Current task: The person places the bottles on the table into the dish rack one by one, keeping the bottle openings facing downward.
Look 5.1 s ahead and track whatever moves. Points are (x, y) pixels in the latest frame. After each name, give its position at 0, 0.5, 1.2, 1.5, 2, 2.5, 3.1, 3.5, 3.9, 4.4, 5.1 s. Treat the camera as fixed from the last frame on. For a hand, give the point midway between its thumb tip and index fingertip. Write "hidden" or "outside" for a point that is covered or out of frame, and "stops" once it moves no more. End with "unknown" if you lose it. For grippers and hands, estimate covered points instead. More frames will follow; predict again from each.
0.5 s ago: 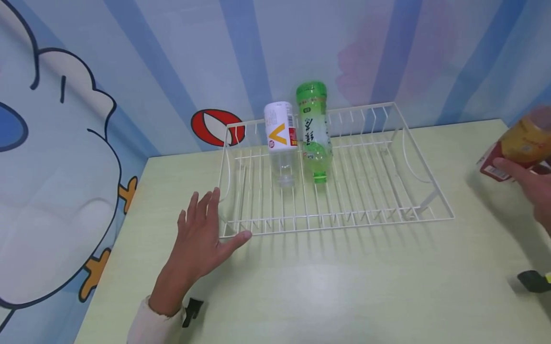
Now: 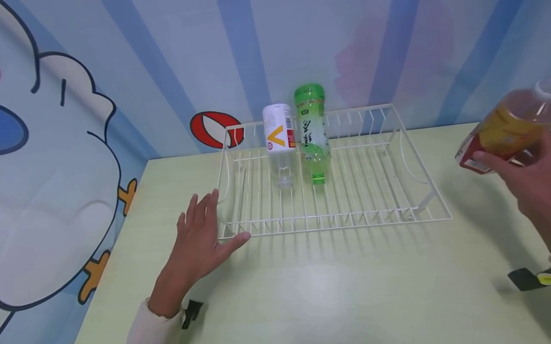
plastic bottle with red and gold label: (505, 130) (479, 125) (438, 128) (422, 133) (394, 142) (368, 154) (343, 177) (328, 190) (322, 196) (322, 190) (325, 191)
right hand: (481, 136) (447, 139) (413, 142) (399, 146) (377, 154) (361, 163) (339, 179) (330, 187) (326, 191) (340, 168) (353, 165)

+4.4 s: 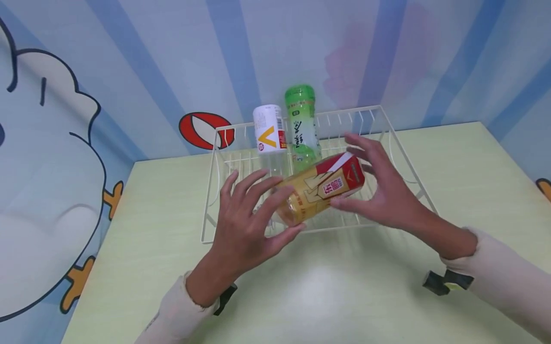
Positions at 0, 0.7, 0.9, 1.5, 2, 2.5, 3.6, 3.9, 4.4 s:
plastic bottle with red and gold label: (313, 191) (317, 192) (319, 190) (346, 180) (367, 162) (374, 154) (360, 131) (355, 138) (349, 138)
left hand: (294, 206) (296, 209) (294, 211) (263, 215) (233, 216) (224, 211) (224, 210) unknown
right hand: (331, 169) (343, 166) (345, 162) (364, 148) (385, 123) (395, 112) (359, 98) (351, 101) (344, 101)

